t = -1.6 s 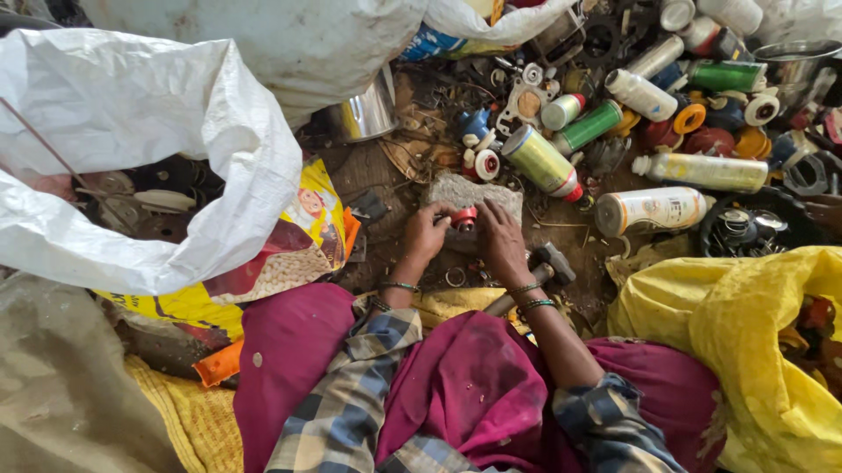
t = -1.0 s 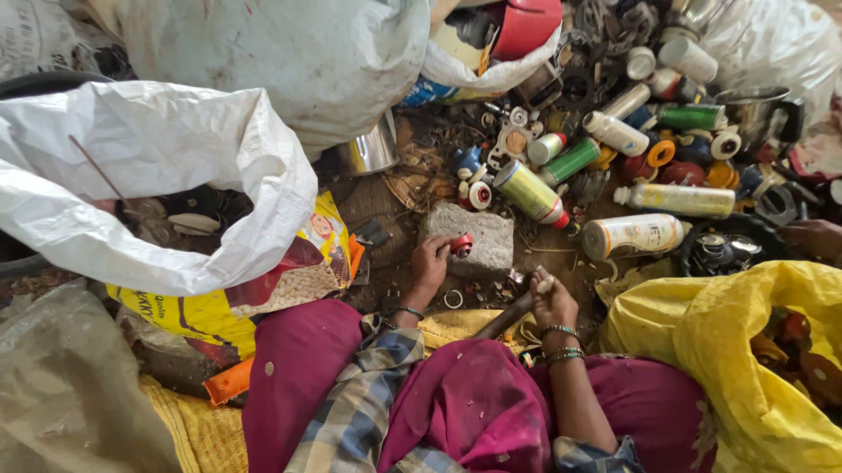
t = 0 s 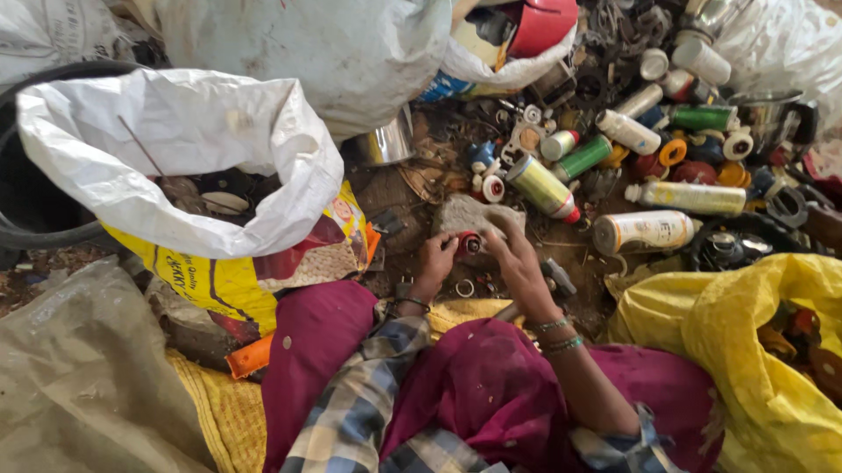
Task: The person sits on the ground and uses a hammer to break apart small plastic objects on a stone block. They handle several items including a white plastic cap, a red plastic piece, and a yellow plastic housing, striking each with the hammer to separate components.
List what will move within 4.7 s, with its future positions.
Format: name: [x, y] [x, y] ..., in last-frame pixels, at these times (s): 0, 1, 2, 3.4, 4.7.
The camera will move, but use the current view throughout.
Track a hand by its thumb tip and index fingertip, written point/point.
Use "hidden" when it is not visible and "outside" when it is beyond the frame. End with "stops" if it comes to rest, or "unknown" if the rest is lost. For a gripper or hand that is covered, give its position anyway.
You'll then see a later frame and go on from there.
red plastic piece: [470, 243] [535, 282] outside hidden hidden
left hand: [458, 238]/[458, 232] [467, 271]/[471, 268] [466, 324]/[475, 314] [498, 295]/[505, 291] [504, 268]/[509, 253]
right hand: [493, 234]/[489, 215] [556, 287]/[544, 286] outside/[837, 295] [591, 301]/[586, 293] [567, 281]/[560, 275]

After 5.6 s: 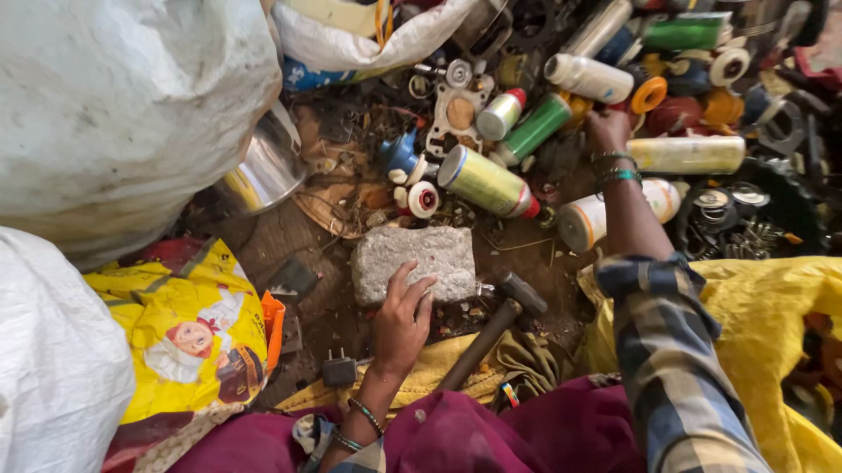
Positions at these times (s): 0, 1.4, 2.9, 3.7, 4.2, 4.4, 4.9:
hammer with wooden handle: [497, 325] [497, 325] [491, 319] [490, 334] [509, 317] [505, 319] [567, 326]
yellow plastic housing: [579, 112] [465, 339] [415, 275] [415, 278] [422, 280] [427, 286] [433, 289]
small white bottle: [589, 78] [568, 145] stops
left hand: [429, 295]/[431, 278] [473, 365]/[465, 308] [408, 294]/[393, 263] [408, 295]/[386, 262] [415, 300]/[398, 269] [420, 306]/[403, 275] [425, 308]/[410, 276]
right hand: [586, 109]/[588, 112] [495, 325]/[487, 323] [487, 317]/[485, 318] [466, 370]/[504, 334] [476, 365]/[520, 329] [476, 360]/[515, 327] [520, 373]/[570, 340]

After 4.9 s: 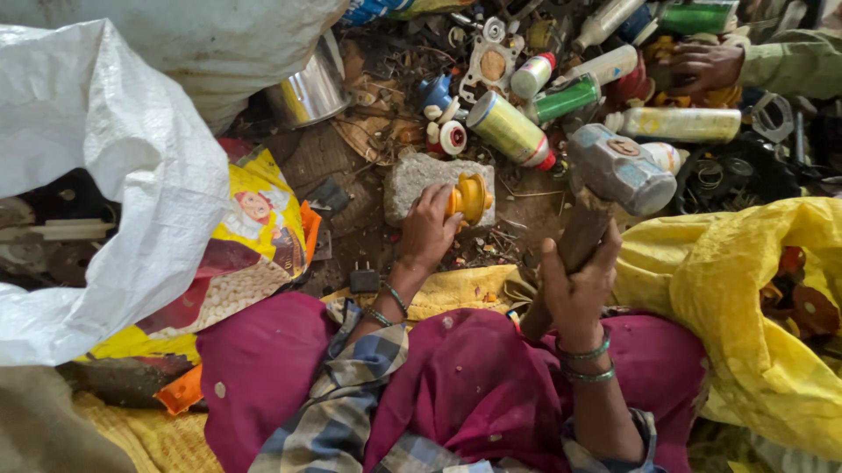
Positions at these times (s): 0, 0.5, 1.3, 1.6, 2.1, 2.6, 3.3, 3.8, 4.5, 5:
hammer with wooden handle: [595, 210] [603, 215] [511, 232] [511, 233] [508, 229] [555, 224] [570, 212] [620, 221] [562, 220] [648, 227]
left hand: [459, 215]/[450, 183] [460, 216]/[448, 183] [450, 215]/[444, 181] [456, 221]/[446, 183] [460, 218]/[472, 196] [455, 226]/[456, 183] [449, 226]/[451, 194] [449, 228]/[452, 199] [457, 233]/[454, 206] [457, 232]/[454, 202]
right hand: [552, 247]/[598, 216] [552, 245]/[577, 228] [501, 264]/[519, 233] [500, 263]/[520, 232] [496, 263]/[514, 231] [523, 258]/[564, 228] [525, 258]/[561, 229] [553, 252]/[598, 235] [526, 255]/[538, 261] [569, 244]/[612, 229]

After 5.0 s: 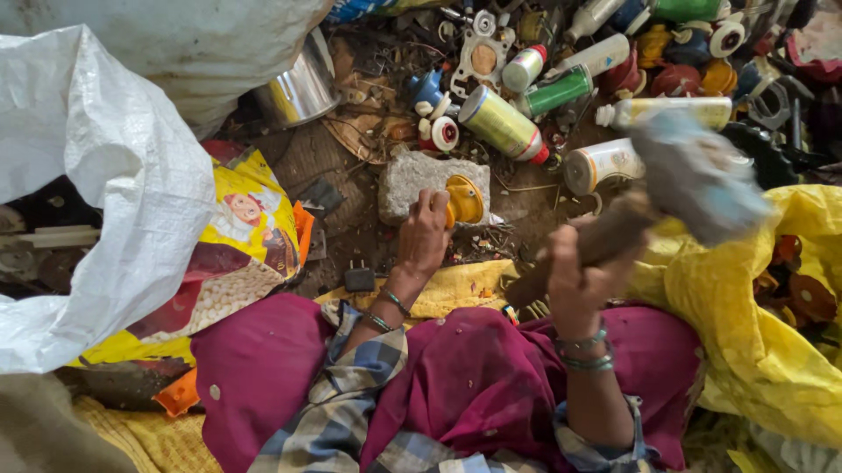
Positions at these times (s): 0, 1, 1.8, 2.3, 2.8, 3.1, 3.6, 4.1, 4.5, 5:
hammer with wooden handle: [638, 214] [517, 223] [506, 227] [507, 222] [531, 217] [522, 247] [498, 270] stops
yellow plastic housing: [462, 201] [459, 197] [443, 188] [449, 193] [450, 190] [446, 191] [447, 188] [461, 206] [459, 204] [459, 199]
left hand: [451, 226]/[447, 195] [447, 217]/[441, 185] [441, 203]/[421, 167] [450, 211]/[424, 175] [444, 204]/[424, 172] [434, 195]/[418, 172] [412, 186]/[428, 174] [432, 194]/[449, 193] [431, 189]/[445, 187] [430, 190]/[446, 183]
right hand: [561, 234]/[604, 218] [501, 259]/[519, 222] [494, 259]/[510, 230] [487, 258]/[516, 223] [511, 246]/[524, 230] [513, 254]/[510, 255] [494, 220]/[505, 186] [475, 205]/[480, 186] [494, 196]/[488, 180] [512, 198]/[504, 187]

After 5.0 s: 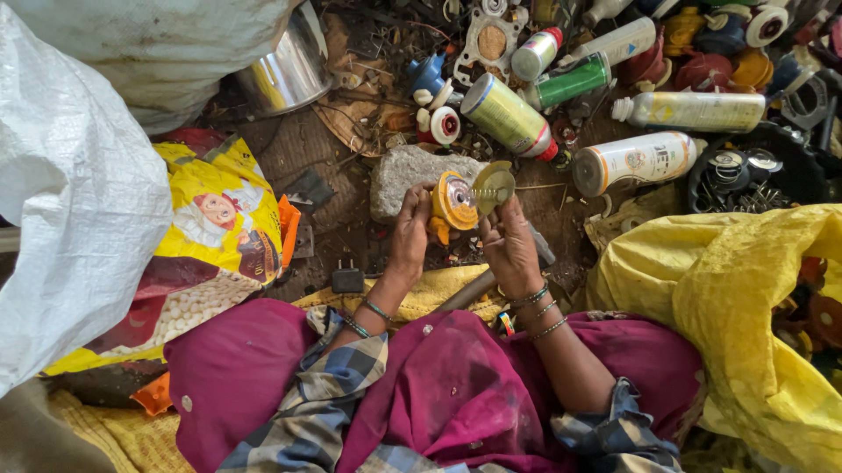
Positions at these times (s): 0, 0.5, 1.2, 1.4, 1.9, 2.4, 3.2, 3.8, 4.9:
yellow plastic housing: [453, 204] [469, 218] [467, 246] [467, 248] [455, 231] [437, 238] [471, 252] [443, 198] [450, 231]
yellow plastic housing lid: [495, 185] [520, 182] [500, 188] [476, 200] [506, 196] outside hidden hidden hidden
small metal spring: [484, 194] [515, 185] [490, 194] hidden hidden hidden hidden hidden hidden
round metal disc: [460, 200] [474, 216] [472, 244] [475, 255] [460, 232] [444, 237] hidden hidden [462, 231]
left hand: [420, 193]/[439, 186] [432, 201]/[455, 193] [450, 210]/[462, 182] [455, 215]/[468, 185] [435, 204]/[444, 196] [426, 205]/[435, 196] [478, 227]/[481, 214] [423, 189]/[427, 177] [441, 205]/[449, 203]
right hand: [511, 203]/[503, 189] [539, 190]/[506, 187] [520, 189]/[500, 185] [489, 202]/[485, 188] [525, 197]/[509, 194] [827, 242]/outside [508, 216]/[508, 195] [318, 297]/[324, 237] [466, 251]/[454, 238]

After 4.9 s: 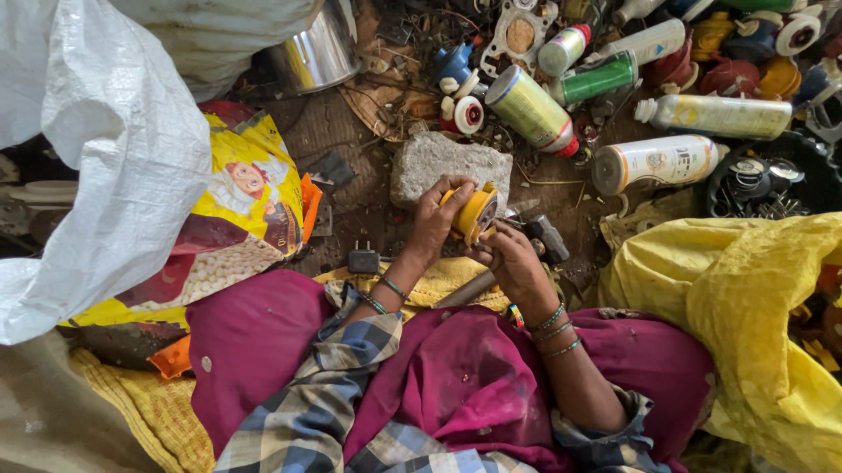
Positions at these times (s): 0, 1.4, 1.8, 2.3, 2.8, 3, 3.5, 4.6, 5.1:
yellow plastic housing: [474, 213] [466, 205] [469, 204] [470, 204] [431, 183] [449, 191] [454, 193] [451, 180] [458, 198]
round metal disc: [487, 213] [472, 203] [476, 202] [477, 201] [453, 178] [472, 190] [520, 191] hidden hidden
left hand: [468, 185]/[476, 185] [440, 177]/[452, 179] [446, 178]/[455, 182] [444, 177]/[455, 180] [404, 166]/[423, 158] [423, 172]/[443, 166] [427, 172]/[443, 169] [427, 165]/[433, 160] [438, 176]/[447, 169]
right hand: [488, 235]/[476, 222] [492, 218]/[495, 216] [498, 217]/[499, 215] [497, 211]/[492, 218] [561, 192]/[557, 195] [502, 208]/[495, 200] [534, 200]/[527, 202] [523, 215]/[517, 188] [660, 231]/[671, 214]

